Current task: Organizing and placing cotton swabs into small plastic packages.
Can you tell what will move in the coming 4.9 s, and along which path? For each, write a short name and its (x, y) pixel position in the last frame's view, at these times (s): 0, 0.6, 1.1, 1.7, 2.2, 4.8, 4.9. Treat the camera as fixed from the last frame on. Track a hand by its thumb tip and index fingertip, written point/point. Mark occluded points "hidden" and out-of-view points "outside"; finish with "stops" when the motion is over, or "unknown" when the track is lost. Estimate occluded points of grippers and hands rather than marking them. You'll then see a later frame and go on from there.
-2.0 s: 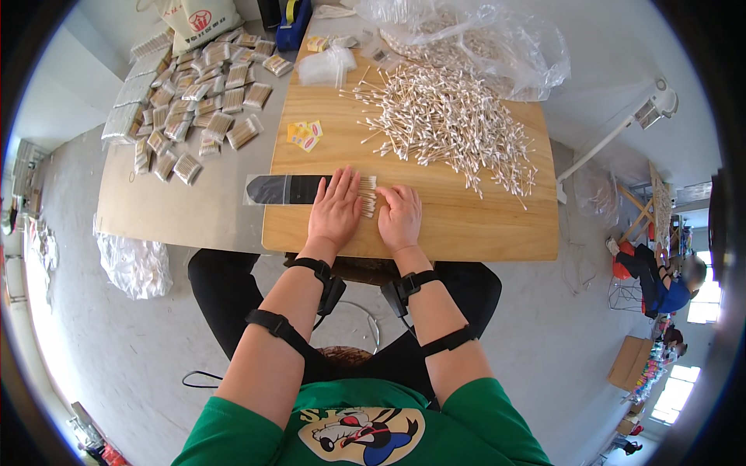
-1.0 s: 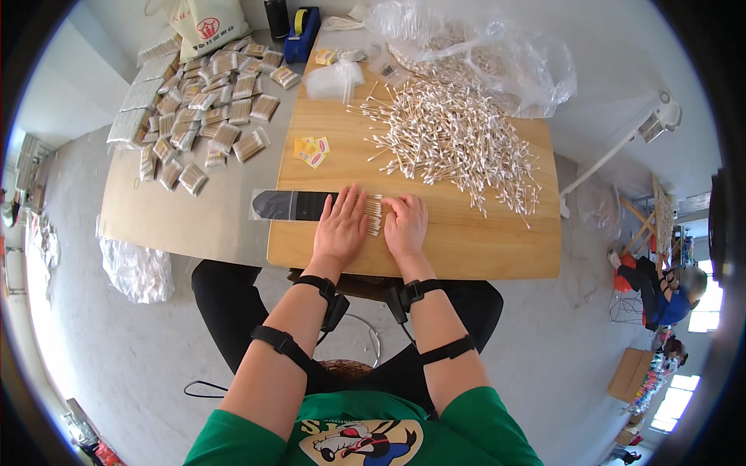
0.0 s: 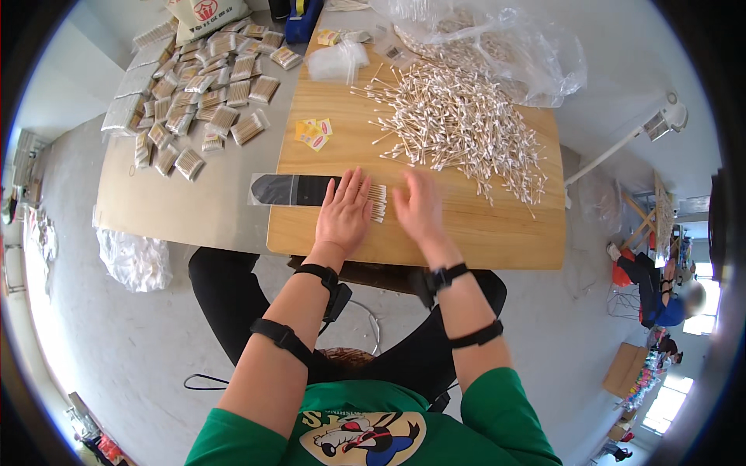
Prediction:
right hand: (400, 188)/(406, 170) (381, 209)/(387, 178) (378, 211)/(386, 179) (400, 211)/(393, 207) (398, 213)/(390, 211) (396, 211)/(388, 202) (395, 211)/(388, 201)

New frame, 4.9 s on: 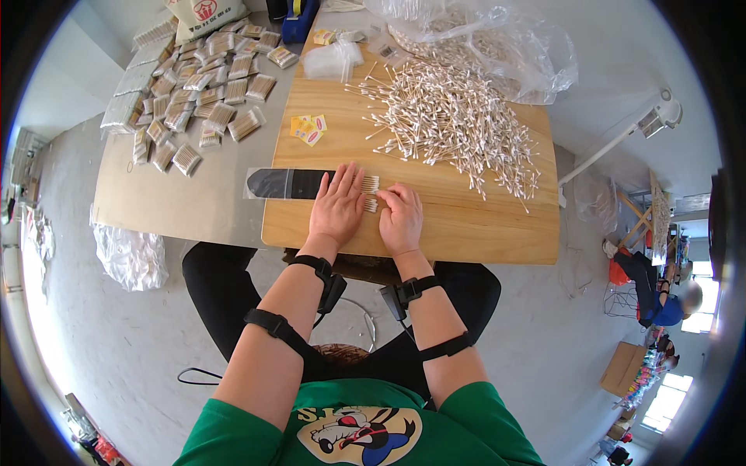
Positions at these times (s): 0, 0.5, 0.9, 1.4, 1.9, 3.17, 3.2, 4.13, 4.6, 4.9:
bunch of cotton swabs: (367, 192) (368, 193) (368, 193) (369, 194) (368, 194) (370, 201) (369, 200) (359, 193) (353, 190) (340, 189)
right hand: (387, 205)/(380, 196) (386, 204)/(380, 191) (386, 202)/(382, 188) (385, 200)/(382, 182) (384, 199)/(380, 182) (381, 192)/(382, 175) (378, 197)/(380, 178) (364, 205)/(371, 179) (368, 209)/(373, 179) (354, 204)/(355, 175)

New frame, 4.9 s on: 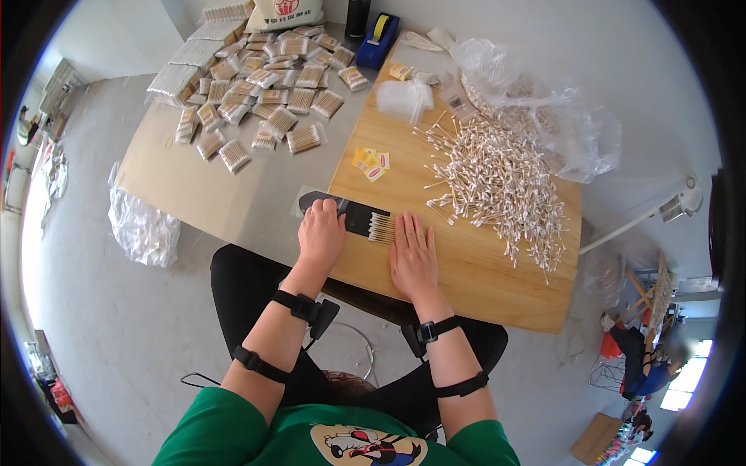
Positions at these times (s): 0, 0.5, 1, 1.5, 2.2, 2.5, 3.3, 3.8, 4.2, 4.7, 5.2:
bunch of cotton swabs: (387, 230) (366, 222) (356, 218) (358, 220) (356, 218) (358, 215) (344, 216) (340, 214) (333, 212) (340, 214) (340, 214)
left hand: (343, 217)/(333, 214) (336, 218)/(330, 218) (341, 217)/(333, 216) (341, 218)/(335, 219) (344, 223)/(337, 223) (344, 220)/(339, 220) (321, 180)/(333, 176) (308, 175)/(337, 168) (305, 176)/(334, 167) (321, 185)/(323, 177) (373, 170)/(356, 161)
right hand: (395, 246)/(402, 218) (379, 235)/(385, 207) (367, 233)/(371, 204) (366, 235)/(373, 207) (367, 233)/(373, 205) (370, 228)/(374, 200) (366, 224)/(382, 198) (362, 212)/(371, 189) (355, 208)/(367, 185) (388, 227)/(401, 210) (414, 236)/(419, 225)

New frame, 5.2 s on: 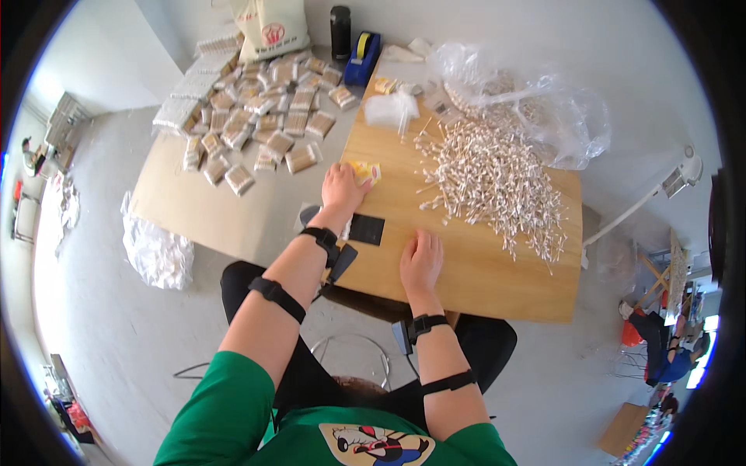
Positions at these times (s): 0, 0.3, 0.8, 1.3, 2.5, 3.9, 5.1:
bunch of cotton swabs: (347, 227) (347, 227) (347, 227) (347, 227) (347, 227) (331, 223) (329, 219)
small yellow paper label: (359, 171) (360, 176) (359, 175) (359, 175) (387, 278) (355, 224) (335, 224)
left hand: (371, 183)/(354, 176) (367, 187)/(350, 181) (366, 188)/(352, 182) (367, 185)/(354, 182) (363, 263)/(364, 262) (302, 194)/(326, 184) (305, 200)/(332, 192)
right hand: (414, 241)/(417, 231) (411, 245)/(414, 233) (413, 243)/(415, 234) (415, 243)/(416, 233) (399, 271)/(398, 273) (370, 226)/(377, 224) (351, 228)/(360, 218)

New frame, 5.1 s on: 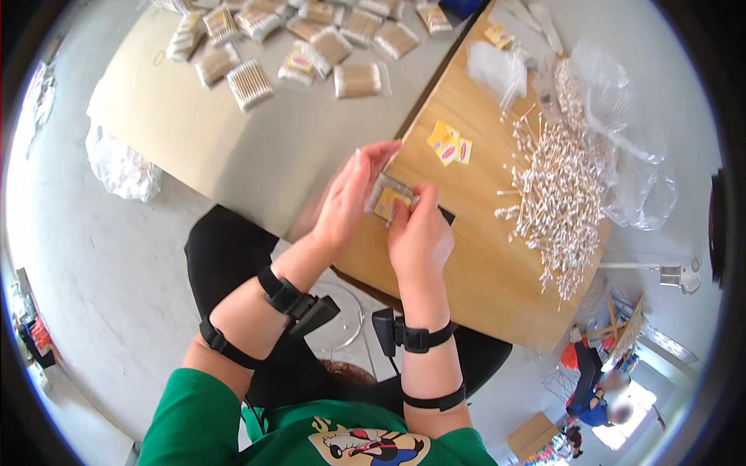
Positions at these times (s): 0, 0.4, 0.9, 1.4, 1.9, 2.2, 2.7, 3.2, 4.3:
bunch of cotton swabs: (389, 197) (405, 216) stops
bunch of cotton swabs: hidden hidden hidden (452, 230) (457, 256) stops
left hand: (356, 152)/(393, 147) (403, 223)/(411, 191) (434, 246)/(443, 217) (435, 242)/(445, 212) (449, 241)/(455, 208) (450, 246)/(455, 215) (451, 246)/(456, 214) (447, 240)/(457, 215) (446, 234)/(455, 214)
right hand: (400, 202)/(416, 193) (451, 236)/(466, 232) (489, 228)/(505, 221) (470, 244)/(472, 244) (480, 245)/(485, 241) (493, 215)/(502, 205) (477, 241)/(481, 239) (489, 230)/(490, 230) (482, 224)/(485, 223)

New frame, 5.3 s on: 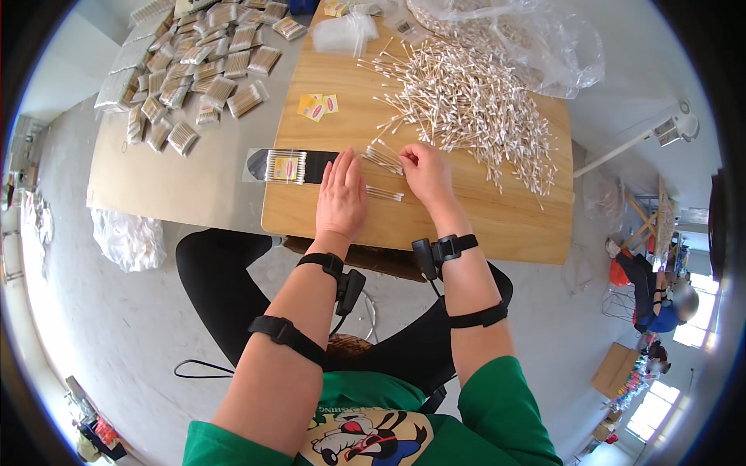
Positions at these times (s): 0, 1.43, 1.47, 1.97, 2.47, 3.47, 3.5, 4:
bunch of cotton swabs: (384, 193) (379, 184) stops
left hand: (360, 179)/(358, 157) (356, 178)/(353, 156) (356, 178)/(354, 156) (348, 162)/(340, 136) (346, 148)/(351, 131) (338, 155)/(340, 138) (344, 159)/(343, 140) (362, 168)/(355, 147)
right hand: (402, 157)/(403, 157) (389, 164)/(386, 164) (390, 164)/(387, 164) (422, 158)/(409, 149) (415, 157)/(396, 146) (393, 143)/(396, 135) (387, 142)/(391, 133) (402, 157)/(402, 152)

